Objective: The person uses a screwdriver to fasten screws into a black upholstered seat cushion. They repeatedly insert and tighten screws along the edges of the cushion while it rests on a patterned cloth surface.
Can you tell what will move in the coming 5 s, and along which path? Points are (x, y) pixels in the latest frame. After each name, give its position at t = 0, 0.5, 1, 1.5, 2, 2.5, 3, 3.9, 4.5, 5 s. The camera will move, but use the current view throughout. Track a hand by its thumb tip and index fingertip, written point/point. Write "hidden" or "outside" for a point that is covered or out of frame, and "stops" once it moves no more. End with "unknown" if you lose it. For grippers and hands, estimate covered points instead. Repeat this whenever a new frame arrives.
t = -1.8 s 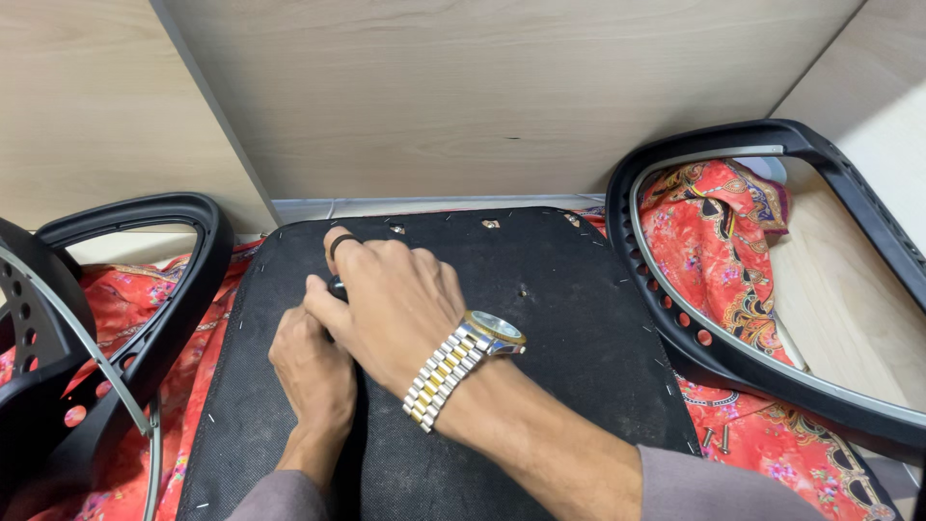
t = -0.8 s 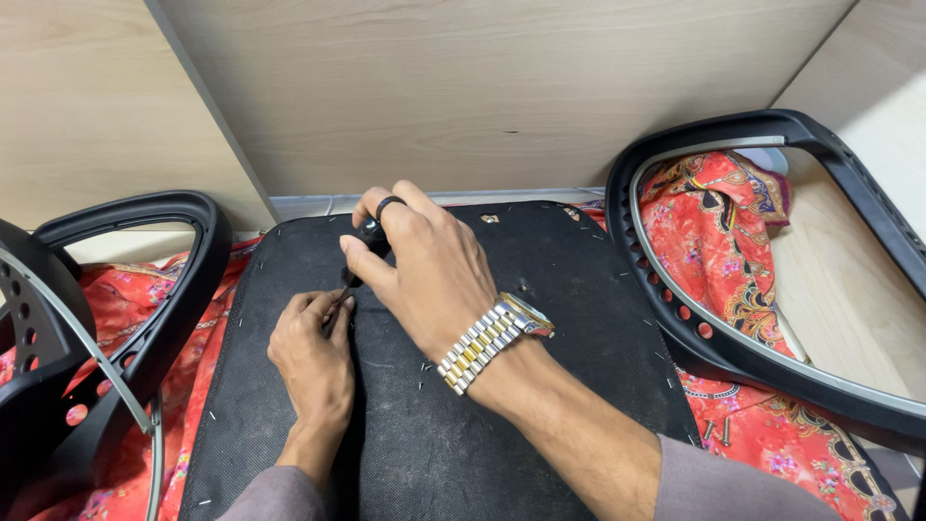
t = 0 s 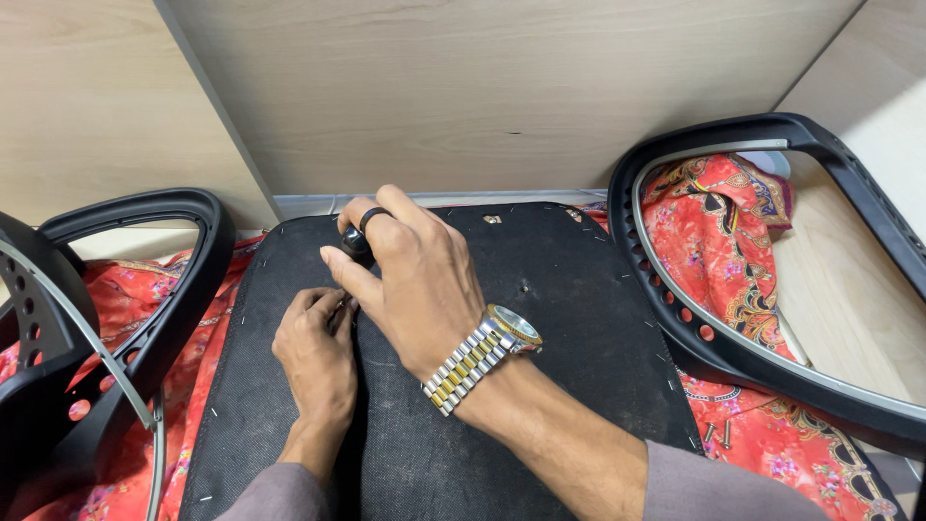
black-handled screwdriver: (356, 255) (352, 255) (320, 226) (303, 246) (314, 241) (317, 234) stops
left hand: (351, 301)/(344, 296) (350, 303)/(343, 296) (348, 309)/(344, 295) (340, 302)/(335, 309) (337, 300)/(330, 297) (343, 301)/(340, 301) (339, 295)/(334, 290) (326, 297)/(326, 309) (332, 295)/(332, 309) (340, 298)/(334, 303)
right hand: (325, 250)/(350, 225) (320, 256)/(345, 229) (314, 240)/(318, 180) (291, 246)/(292, 212) (299, 243)/(301, 203) (311, 234)/(300, 203) (308, 234)/(309, 209) (308, 241)/(304, 207) stops

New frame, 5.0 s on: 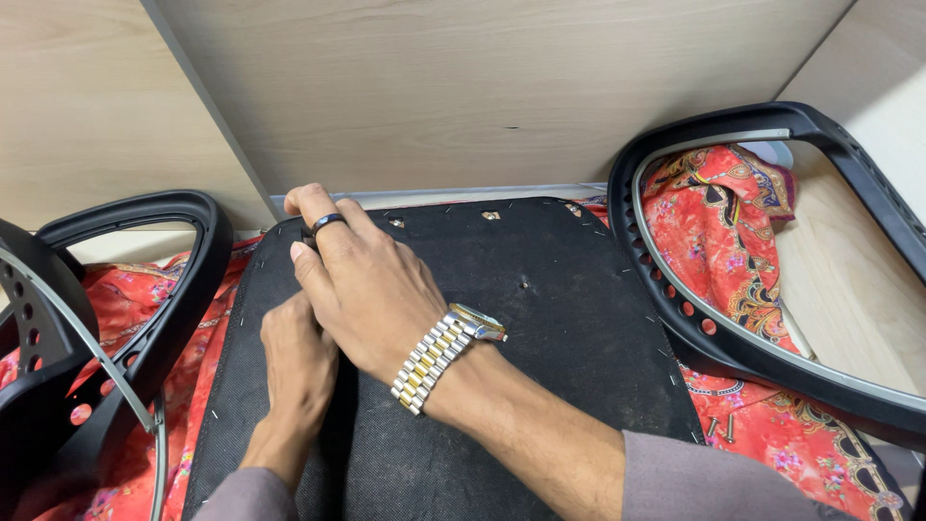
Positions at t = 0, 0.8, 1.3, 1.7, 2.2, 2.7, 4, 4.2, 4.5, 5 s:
black-handled screwdriver: (307, 236) (303, 240) (301, 246) (294, 252) (297, 247) (299, 245) (293, 250) (292, 251) (290, 251) (292, 240)
right hand: (301, 247)/(296, 207) (294, 250)/(288, 208) (295, 250)/(286, 210) (286, 259)/(278, 213) (292, 254)/(283, 215) (293, 255)/(282, 208) (291, 257)/(266, 207) (293, 260)/(269, 208) (293, 262)/(270, 211) (292, 253)/(277, 198)

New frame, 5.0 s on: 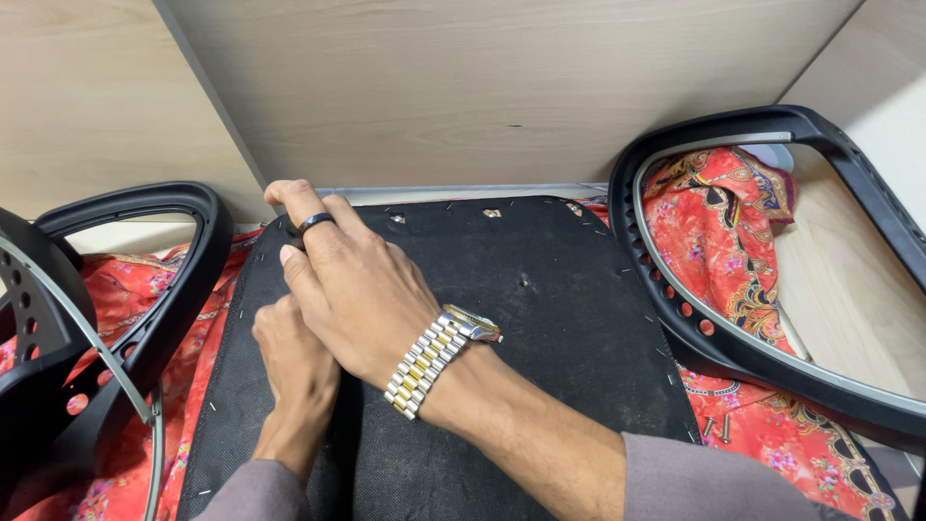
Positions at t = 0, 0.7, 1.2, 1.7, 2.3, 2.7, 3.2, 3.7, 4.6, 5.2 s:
black-handled screwdriver: (292, 236) (295, 234) (293, 233) (308, 238) (449, 269) (484, 321) (483, 353) (412, 282) (369, 259) (335, 229)
left hand: (333, 290)/(327, 306) (328, 289)/(323, 304) (335, 293)/(331, 298) (330, 288)/(317, 282) (347, 291)/(332, 290) (350, 285)/(336, 292) (353, 291)/(324, 297) (347, 295)/(342, 283) (351, 292)/(344, 278) (339, 287)/(334, 283)
right hand: (292, 249)/(277, 193) (290, 249)/(281, 192) (282, 246)/(280, 191) (285, 240)/(303, 210) (478, 221)/(479, 229) (545, 274)/(546, 291) (542, 299)/(542, 319) (427, 266)/(434, 255) (345, 254)/(367, 237) (305, 220)/(332, 218)

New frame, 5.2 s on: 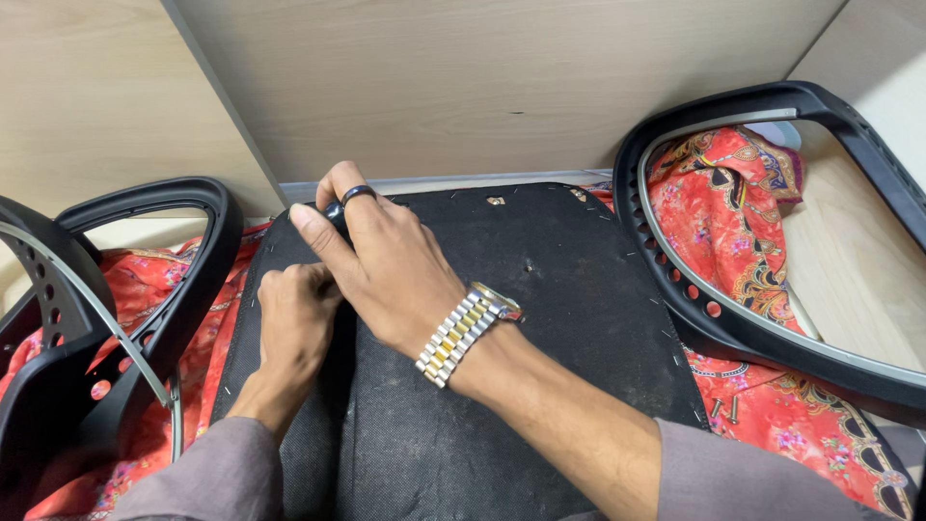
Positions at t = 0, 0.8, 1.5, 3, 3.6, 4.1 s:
black-handled screwdriver: (336, 220) (284, 222) (267, 243) (314, 248) (310, 250) (324, 244)
left hand: (343, 281)/(339, 277) (339, 277)/(340, 267) (339, 278)/(321, 262) (339, 272)/(331, 274) (324, 265)/(314, 270) (334, 279)/(318, 253)
right hand: (306, 211)/(332, 209) (262, 225)/(273, 203) (253, 255)/(249, 224) (288, 245)/(283, 197) (271, 241)/(298, 204) (307, 256)/(318, 224)

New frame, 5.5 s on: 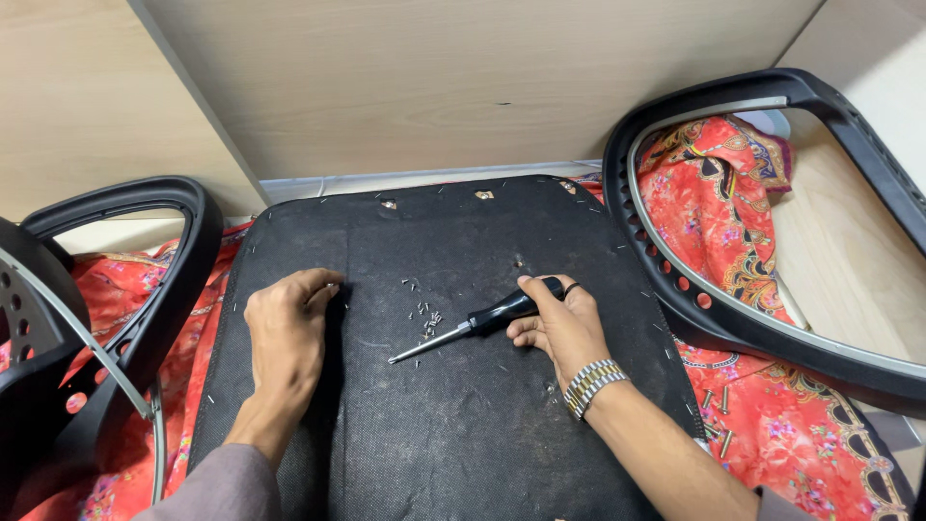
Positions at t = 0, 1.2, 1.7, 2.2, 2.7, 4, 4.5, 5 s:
black-handled screwdriver: (480, 321) (483, 326) (473, 335) (533, 350) (533, 350) (533, 350) (335, 313) (161, 399)
black seat cushion: (446, 352) (446, 352) (446, 352) (446, 352) (446, 352) (446, 352) (444, 350) (425, 355)
left hand: (332, 287)/(337, 273) (305, 255)/(290, 274) (365, 315)/(348, 341) (483, 325)/(467, 344) (594, 364)/(567, 375) (514, 345)/(497, 288) (324, 336)/(299, 316) (191, 406)/(157, 426)
right hand: (524, 276)/(528, 290) (519, 275)/(520, 290) (512, 294)/(544, 286) (488, 354)/(468, 364) (582, 400)/(571, 393) (640, 372)/(674, 334) (620, 332)/(663, 297) (585, 297)/(646, 292)

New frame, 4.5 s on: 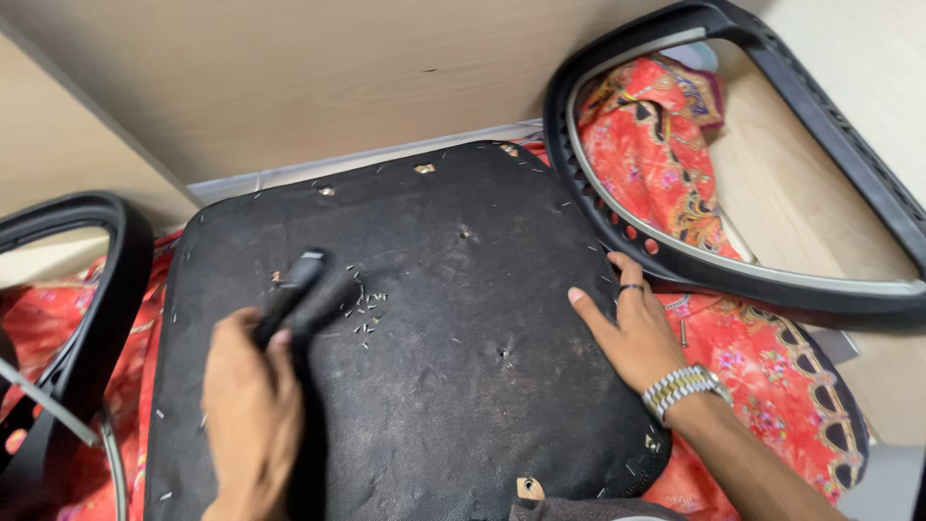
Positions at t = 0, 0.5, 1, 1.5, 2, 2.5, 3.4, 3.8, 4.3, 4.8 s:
black-handled screwdriver: (278, 307) (118, 419) (103, 415) (75, 403) (111, 440) (150, 426) (210, 432) (194, 464) (207, 448) (207, 448)
black seat cushion: (405, 333) (391, 342) (396, 341) (388, 296) (409, 356) (405, 372) stops
left hand: (280, 334)/(252, 316) (155, 422)/(122, 447) (166, 401)/(142, 439) (150, 393)/(129, 412) (174, 434)/(148, 460) (196, 429)/(149, 459) (244, 422)/(194, 418) (298, 403)/(268, 369) (351, 367)/(310, 326) (346, 354)/(338, 310)
right hand: (577, 295)/(618, 257) (543, 265)/(604, 254) (555, 234)/(593, 259) (548, 127)/(579, 154) (557, 224)/(586, 248) (500, 296)/(555, 261) (290, 375)/(272, 311) (313, 359)/(296, 318) (357, 346)/(349, 303) (368, 357)/(355, 330)

